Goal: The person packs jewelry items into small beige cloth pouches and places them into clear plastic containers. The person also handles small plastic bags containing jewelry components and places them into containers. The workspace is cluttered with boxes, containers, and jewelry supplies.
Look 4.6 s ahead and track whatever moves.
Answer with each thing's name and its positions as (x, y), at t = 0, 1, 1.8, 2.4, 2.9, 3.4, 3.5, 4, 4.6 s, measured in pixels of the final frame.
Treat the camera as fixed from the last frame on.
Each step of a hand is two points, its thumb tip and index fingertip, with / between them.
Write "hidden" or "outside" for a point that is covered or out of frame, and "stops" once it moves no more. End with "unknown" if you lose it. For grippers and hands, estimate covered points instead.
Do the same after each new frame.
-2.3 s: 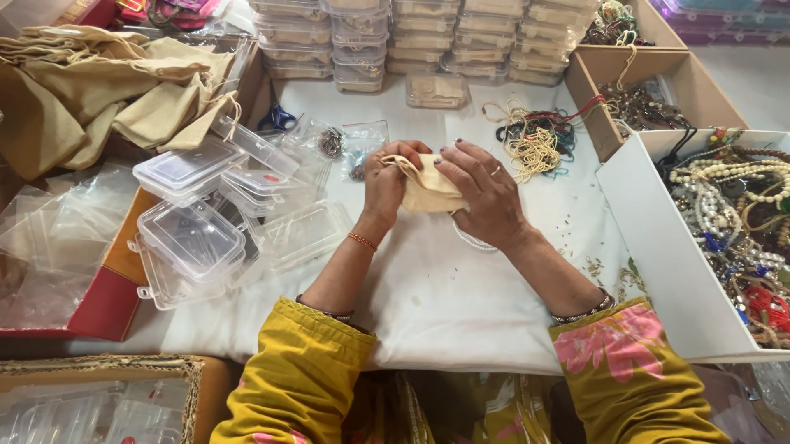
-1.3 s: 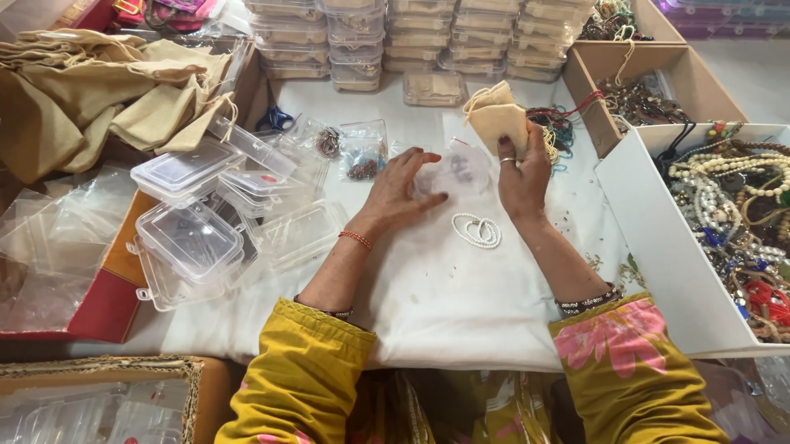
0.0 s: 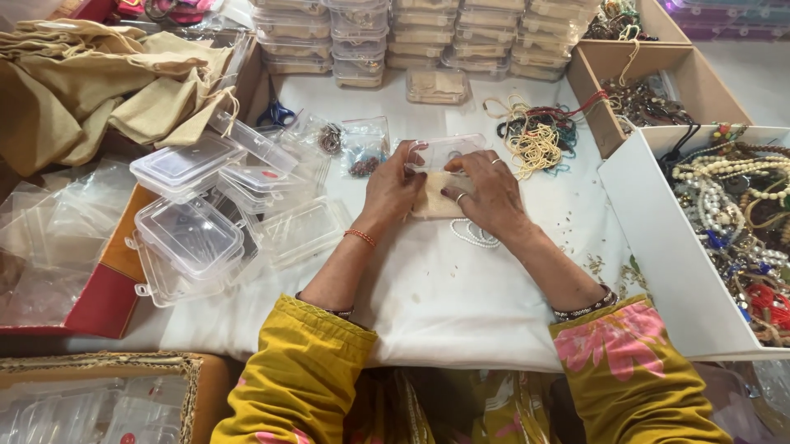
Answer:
beige cloth drawstring pouch: (437, 195) (457, 181) (455, 181) (456, 166) (442, 169) (446, 160) (448, 158) (447, 171) (447, 172)
clear plastic hinged container: (444, 179) (458, 178) (454, 180) (459, 160) (443, 169) (446, 160) (448, 158) (447, 170) (447, 171)
left hand: (425, 176)/(423, 147) (427, 175)/(411, 163) (435, 181)/(415, 160) (434, 163)/(429, 133) (420, 162)/(412, 129) (415, 146)/(414, 134) (418, 144)/(417, 135) (432, 153)/(433, 138) (436, 157)/(435, 145)
right hand: (446, 194)/(450, 170) (489, 167)/(488, 154) (486, 169)/(482, 156) (491, 161)/(489, 146) (470, 170)/(467, 144) (453, 179)/(461, 149) (457, 175)/(462, 146) (464, 165)/(462, 142) (462, 172)/(463, 151)

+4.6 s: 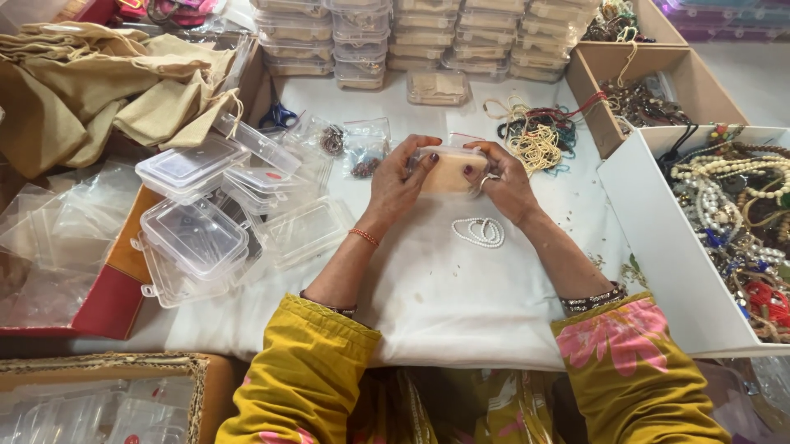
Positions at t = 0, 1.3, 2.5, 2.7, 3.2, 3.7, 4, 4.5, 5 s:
beige cloth drawstring pouch: (449, 173) (433, 71) (418, 71) stops
clear plastic hinged container: (449, 171) (433, 72) (418, 72) stops
small zip bag with blue beads: (365, 147) (365, 147) (365, 147) (365, 147) (365, 147) (376, 143) (413, 173) (444, 167) (457, 178)
small zip bag with dark brown beads: (364, 166) (364, 166) (364, 166) (364, 166) (364, 166) (396, 177) (416, 183) (439, 178) (454, 188)
small zip bag with red beads: hidden (408, 168) (408, 168) (408, 168) (413, 161) (454, 173) (454, 173) (454, 173) hidden
small zip bag with tan beads: hidden hidden hidden hidden hidden hidden (413, 162) (396, 156) (396, 156)
left hand: (438, 157)/(437, 145) (482, 238)/(484, 214) (481, 233)/(482, 215) (455, 199)/(462, 187) (444, 200)/(449, 190) (399, 180)/(386, 162) (412, 185)/(408, 140) (431, 173)/(432, 134) (450, 179)/(448, 165)
right hand: (464, 172)/(465, 151) (448, 102)/(445, 66) (460, 122)/(460, 112) (490, 157)/(485, 149) (475, 187)/(472, 171) (474, 187)/(472, 172) (475, 187)/(473, 172) (461, 184)/(467, 160) (456, 190)/(453, 180)

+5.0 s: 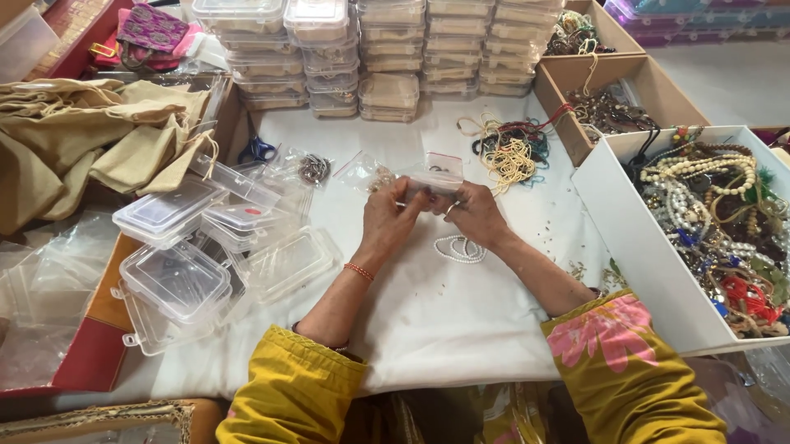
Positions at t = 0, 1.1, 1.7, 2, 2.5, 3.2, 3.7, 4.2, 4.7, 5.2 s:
small zip bag with blue beads: (431, 191) (430, 193) (433, 195) (439, 187) (453, 174) (436, 200) (430, 204) (437, 195) (430, 188) (429, 195)
small zip bag with dark brown beads: (430, 201) (428, 206) (432, 209) (425, 216) (420, 215) (413, 210) hidden hidden hidden hidden
left hand: (424, 193)/(421, 180) (417, 190)/(413, 187) (422, 194)/(429, 195) (427, 198)/(429, 183) (412, 203)/(415, 190) (409, 185)/(420, 184) (419, 199)/(426, 188) (432, 205)/(434, 200) (424, 199)/(425, 199) (421, 202)/(421, 199)
right hand: (432, 203)/(429, 194) (443, 196)/(439, 188) (447, 188)/(441, 189) (450, 184)/(445, 177) (469, 168)/(464, 166) (445, 188)/(444, 184) (436, 197)/(437, 177) (448, 182)/(447, 182) (441, 192)/(447, 177) (441, 194)/(444, 178)

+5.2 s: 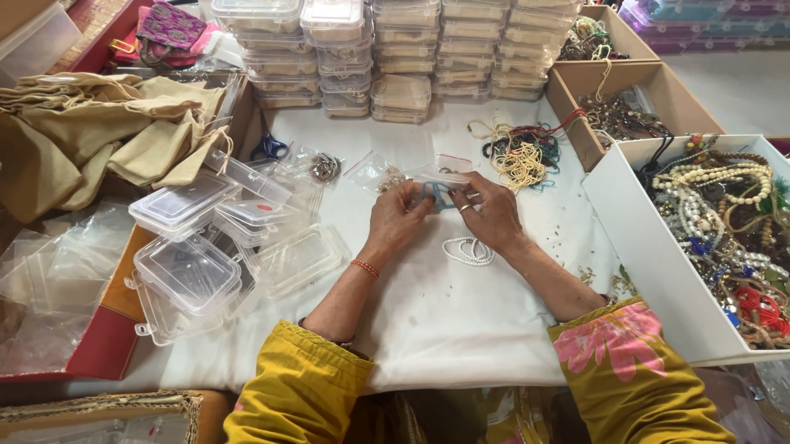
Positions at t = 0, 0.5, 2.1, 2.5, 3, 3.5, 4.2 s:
small zip bag with blue beads: (439, 194) (436, 195) (427, 199) (437, 193) (439, 192) (467, 168) hidden
small zip bag with dark brown beads: hidden hidden (417, 203) (426, 202) (429, 203) (407, 182) (436, 189)
right hand: (452, 193)/(455, 177) (451, 193)/(456, 186) (442, 196)/(448, 192) (451, 183)/(449, 181) (450, 192)/(450, 169) (473, 175)/(481, 158) (455, 181)/(452, 180)

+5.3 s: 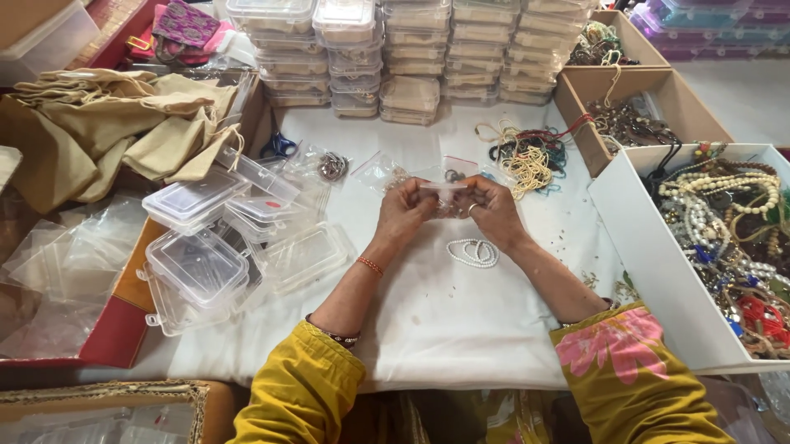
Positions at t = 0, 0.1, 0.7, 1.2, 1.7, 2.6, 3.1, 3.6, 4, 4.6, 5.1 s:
small zip bag with dark brown beads: (446, 200) (449, 206) (447, 203) (451, 202) (451, 211) (450, 214) (466, 206) (470, 203) (473, 191) (447, 206) (462, 204)
beige cloth drawstring pouch: (163, 146) (163, 146) (163, 146) (163, 146) (163, 146) (131, 121) (434, 157) (420, 187) (423, 189) (410, 184) (414, 185)
left hand: (436, 199)/(439, 192) (438, 200)/(442, 194) (327, 161)/(332, 136) (409, 211)/(413, 193) (255, 114)/(249, 114) (183, 124)/(159, 125) (391, 133)/(399, 111) (451, 212)/(440, 194) (434, 206)/(434, 203) (429, 211)/(430, 202) (437, 218)/(450, 192)
right hand: (457, 201)/(452, 189) (456, 206)/(450, 191) (456, 197)/(453, 186) (465, 193)/(460, 188) (458, 203)/(454, 194) (454, 206)/(453, 196) (460, 204)/(456, 195) (460, 206)/(459, 194) (476, 197)/(478, 182) (456, 212)/(452, 191) (459, 206)/(458, 195)

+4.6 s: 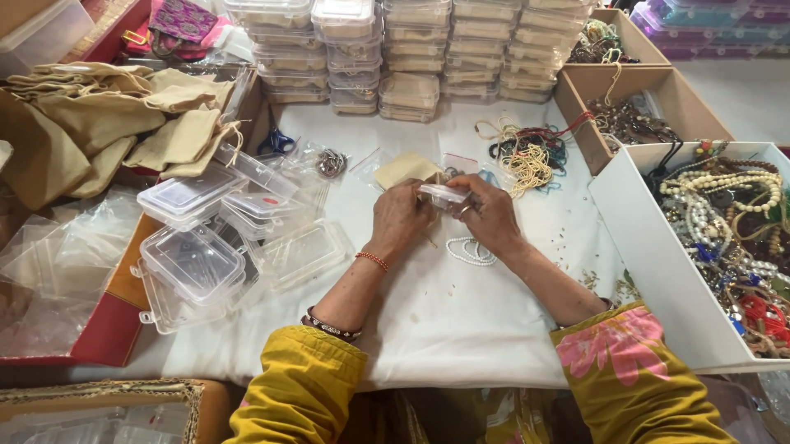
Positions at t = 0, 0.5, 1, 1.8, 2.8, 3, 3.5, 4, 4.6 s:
left hand: (428, 202)/(429, 194) (436, 209)/(448, 183) (442, 207)/(440, 186) (441, 209)/(448, 174) (439, 205)/(439, 165) (448, 211)/(451, 173) (448, 212)/(450, 169) (443, 211)/(450, 174) (444, 205)/(449, 171)
right hand: (454, 203)/(450, 182) (457, 197)/(456, 186) (450, 205)/(446, 189) (461, 203)/(453, 186) (462, 193)/(469, 172) (460, 196)/(469, 177) (461, 194)/(464, 168) (456, 197)/(467, 170) (460, 187)/(470, 171)

